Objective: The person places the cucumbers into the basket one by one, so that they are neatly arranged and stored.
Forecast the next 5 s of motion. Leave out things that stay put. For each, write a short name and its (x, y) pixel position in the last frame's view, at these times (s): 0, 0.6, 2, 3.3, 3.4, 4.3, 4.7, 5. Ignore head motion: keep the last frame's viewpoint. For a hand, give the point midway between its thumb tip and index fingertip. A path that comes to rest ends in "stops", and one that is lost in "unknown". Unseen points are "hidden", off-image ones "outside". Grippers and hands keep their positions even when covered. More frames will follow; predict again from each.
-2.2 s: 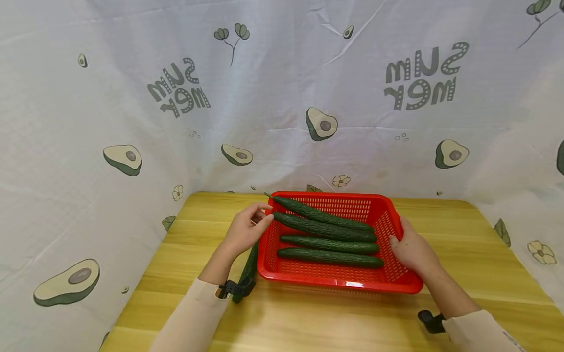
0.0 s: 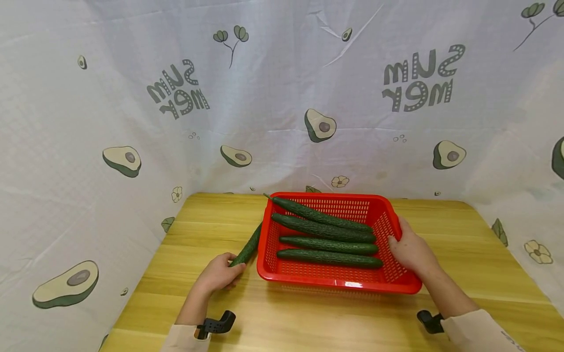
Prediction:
long green cucumber: (249, 248) (246, 231) (281, 225) (334, 264) (334, 264) (333, 266) stops
left hand: (251, 266) (243, 253) (269, 246) (325, 266) (325, 266) (318, 264) (314, 264) (313, 262)

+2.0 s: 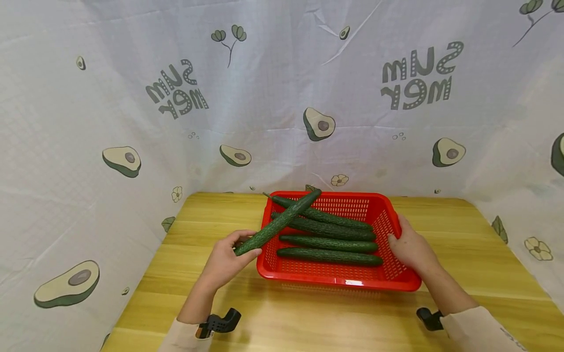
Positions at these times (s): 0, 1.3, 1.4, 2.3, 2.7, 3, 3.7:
long green cucumber: (279, 224) (330, 262) (330, 262) (330, 264) stops
left hand: (269, 244) (324, 264) (324, 265) (318, 263) (313, 263) stops

